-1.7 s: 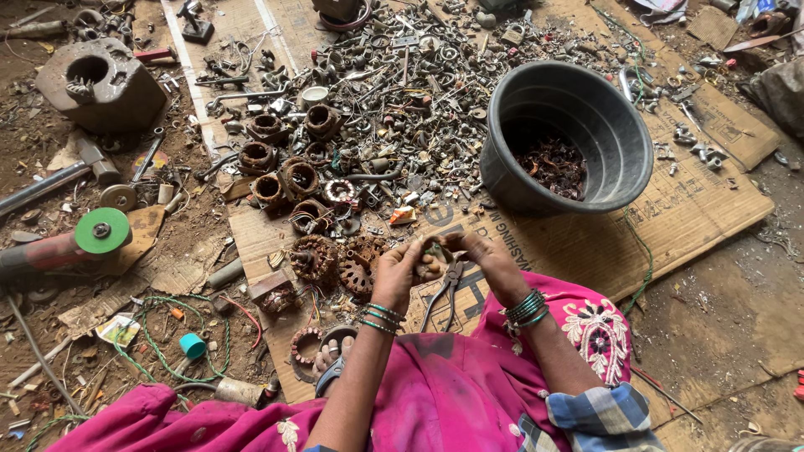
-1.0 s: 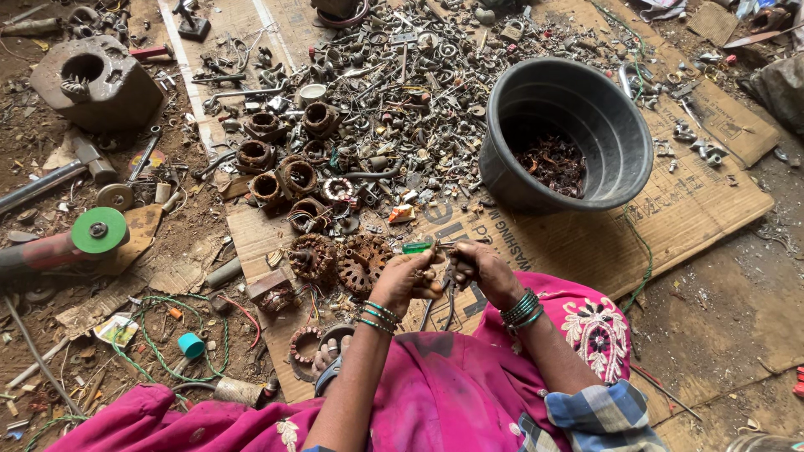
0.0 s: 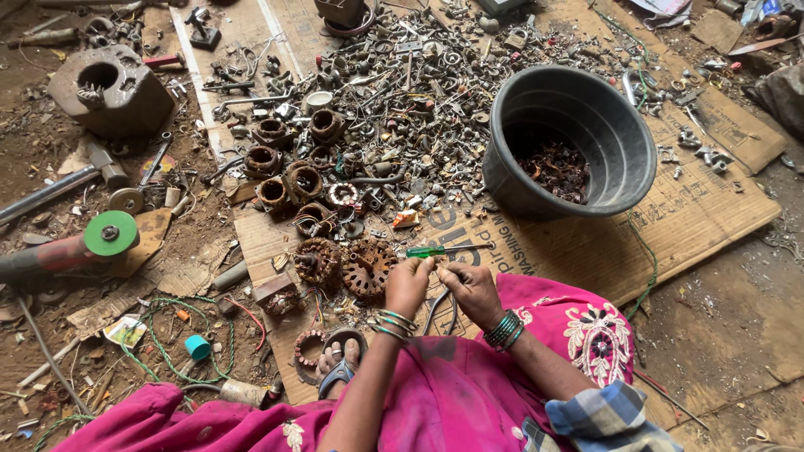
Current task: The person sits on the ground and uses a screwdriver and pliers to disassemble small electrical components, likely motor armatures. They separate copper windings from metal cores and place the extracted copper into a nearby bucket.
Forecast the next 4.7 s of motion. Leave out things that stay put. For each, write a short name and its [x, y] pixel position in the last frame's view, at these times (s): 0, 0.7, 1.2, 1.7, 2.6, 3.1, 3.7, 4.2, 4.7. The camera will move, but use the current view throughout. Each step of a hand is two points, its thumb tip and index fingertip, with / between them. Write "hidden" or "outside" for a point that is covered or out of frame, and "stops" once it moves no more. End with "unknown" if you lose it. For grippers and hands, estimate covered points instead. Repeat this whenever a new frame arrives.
small copper wire coil: [437, 264] [439, 251] [439, 256] [453, 267] [440, 255] [435, 249] [442, 244] [450, 246] [451, 245]
left hand: [431, 252]/[433, 259] [409, 240]/[434, 247] [421, 247]/[435, 242] [441, 258]/[443, 247] [427, 244]/[425, 234] [424, 244]/[426, 247] [436, 246]/[429, 224] [435, 255]/[435, 240] [433, 253]/[439, 243]
right hand: [434, 264]/[433, 270] [452, 246]/[452, 242] [441, 254]/[438, 266] [445, 258]/[454, 281] [452, 243]/[440, 261] [442, 253]/[427, 255] [446, 253]/[439, 240] [454, 247]/[449, 226] [458, 245]/[448, 231]

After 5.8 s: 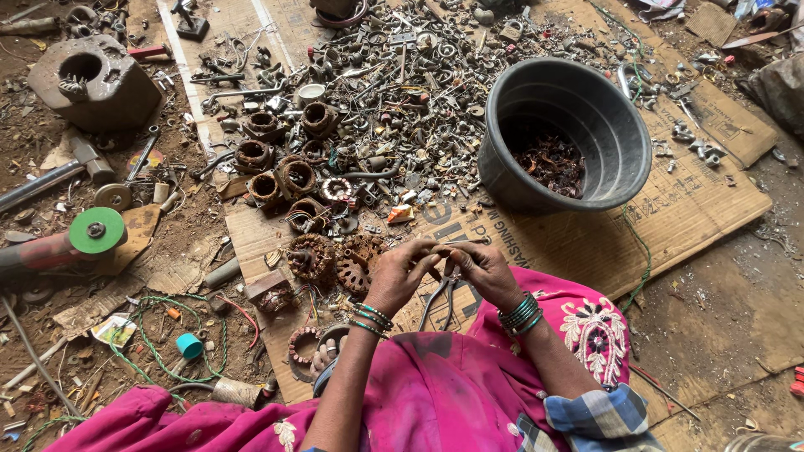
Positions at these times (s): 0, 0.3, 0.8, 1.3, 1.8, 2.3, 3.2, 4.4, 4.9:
small copper wire coil: [443, 251] [451, 254] [441, 259] [439, 255] [434, 263] [423, 277] [431, 261] [440, 256] [436, 253]
left hand: [436, 257]/[435, 244] [436, 250]/[442, 261] [434, 251]/[439, 268] [434, 252]/[435, 255] [427, 249]/[425, 253] [418, 257]/[409, 261] [425, 248]/[434, 258] [430, 249]/[432, 243] [425, 247]/[433, 246]
right hand: [444, 249]/[430, 240] [461, 229]/[434, 254] [440, 250]/[429, 262] [443, 255]/[439, 267] [432, 257]/[429, 272] [416, 277]/[421, 276] [430, 252]/[427, 243] [451, 245]/[438, 250] [437, 259]/[424, 254]

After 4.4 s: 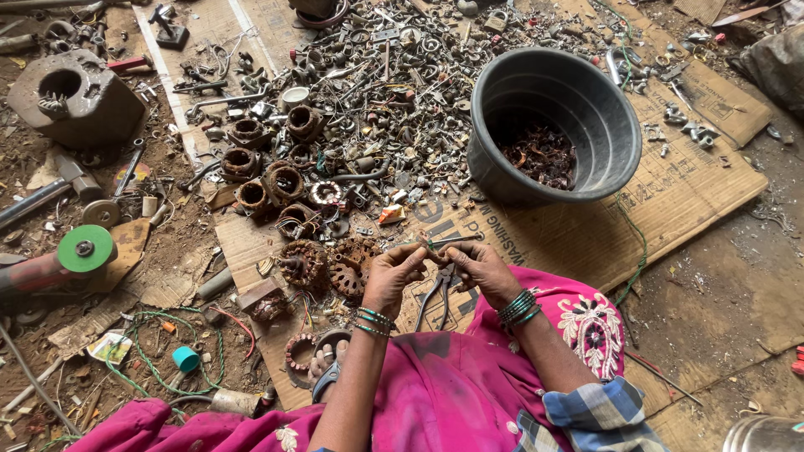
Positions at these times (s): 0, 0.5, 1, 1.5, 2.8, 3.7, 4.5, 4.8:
small copper wire coil: [433, 255] [429, 252] [428, 252] [431, 260] [420, 265] [423, 264] [413, 250] [415, 261]
left hand: [423, 248]/[426, 242] [418, 246]/[426, 244] [417, 246]/[418, 238] [412, 250]/[412, 234] [403, 252]/[405, 249] [408, 247]/[411, 249] [393, 235]/[396, 235] [404, 246]/[404, 243]
right hand: [443, 243]/[432, 249] [430, 258]/[417, 254] [425, 267]/[423, 249] [428, 268]/[425, 250] [420, 284]/[417, 262] [417, 286]/[423, 262] [419, 256]/[407, 266] [413, 271]/[406, 257]

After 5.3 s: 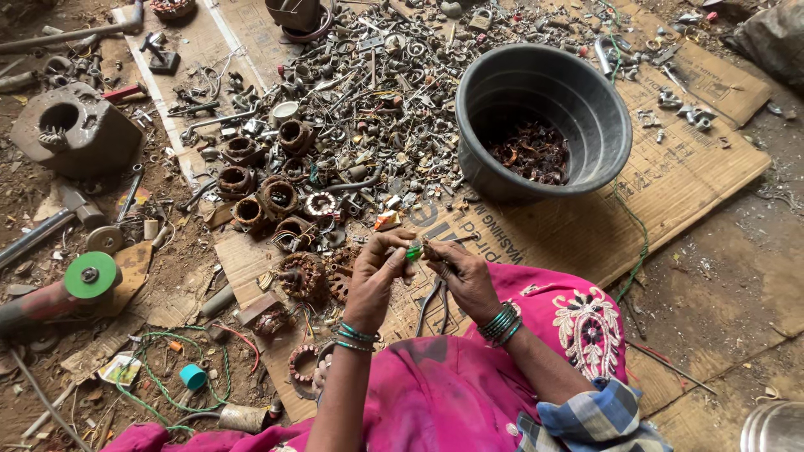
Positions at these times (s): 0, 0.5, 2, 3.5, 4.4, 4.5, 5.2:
small copper wire coil: [421, 252] [418, 257] [426, 257] [449, 255] [446, 268] [445, 269] [455, 245]
left hand: [400, 251]/[403, 249] [416, 253]/[420, 250] [422, 253]/[418, 249] [436, 256]/[438, 248] [439, 261]/[431, 258] [436, 264]/[429, 259] [438, 254]/[434, 253]
right hand: [431, 265]/[425, 246] [420, 253]/[418, 244] [429, 268]/[426, 250] [467, 248]/[454, 263] [453, 271]/[442, 270] [451, 274]/[442, 275] [486, 231]/[473, 249]

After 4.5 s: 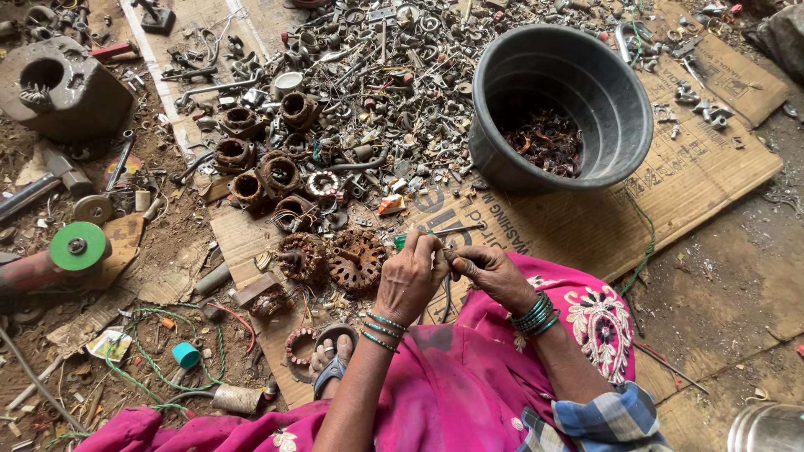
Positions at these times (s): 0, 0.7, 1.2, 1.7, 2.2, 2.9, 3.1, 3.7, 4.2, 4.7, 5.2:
small copper wire coil: [448, 257] [460, 234] [452, 240] [451, 244] [453, 252] [439, 267] [433, 253] [436, 243] [420, 258] [423, 267] [419, 261]
left hand: [441, 252]/[434, 246] [442, 242]/[437, 240] [451, 247]/[456, 237] [449, 255]/[449, 251] [455, 261]/[448, 267] [444, 262]/[450, 253] [440, 267]/[409, 217] [435, 241]/[409, 223] [383, 245]/[367, 228] [424, 267]/[429, 270] [419, 264]/[413, 269]
right hand: [454, 263]/[444, 262] [493, 221]/[478, 238] [462, 240]/[445, 235] [458, 244]/[459, 234] [456, 251]/[457, 239] [453, 264]/[461, 250] [464, 239]/[464, 230] [444, 237]/[444, 227] [440, 231]/[432, 221] [430, 247]/[420, 236] [425, 252]/[418, 241]

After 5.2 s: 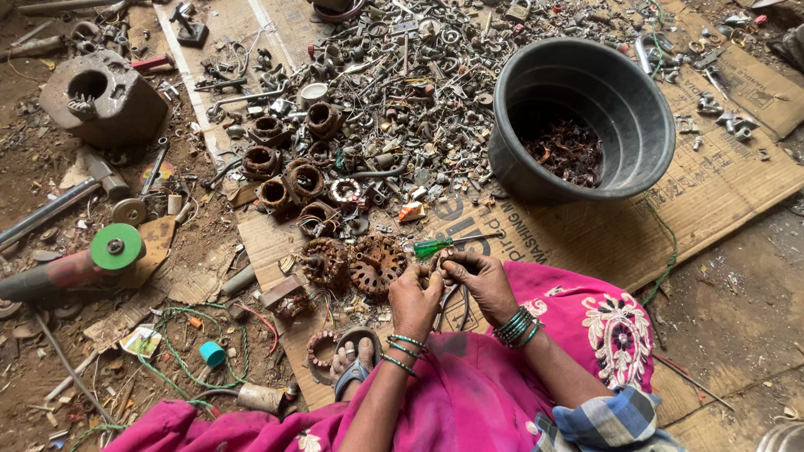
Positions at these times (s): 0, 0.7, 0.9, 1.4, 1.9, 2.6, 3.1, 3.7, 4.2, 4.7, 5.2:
small copper wire coil: [437, 267] [445, 272] [447, 280] [450, 269] [451, 271] [463, 263] [448, 259] [455, 262] [462, 273] stops
left hand: [437, 271]/[430, 275] [446, 274]/[449, 279] [445, 277]/[450, 284] [446, 274]/[444, 281] [446, 267]/[444, 268] [458, 271]/[454, 258] [440, 265]/[441, 250] [444, 267]/[444, 250] [453, 277]/[454, 263] [456, 277]/[453, 264] [463, 289]/[454, 279]
right hand: [443, 259]/[436, 248] [449, 254]/[442, 249] [443, 257]/[440, 255] [445, 256]/[439, 253] [457, 252]/[451, 254] [474, 259]/[475, 249] [526, 218]/[528, 223] [471, 268]/[467, 256] [472, 268]/[466, 267] [471, 258]/[465, 259] [475, 263]/[474, 256]

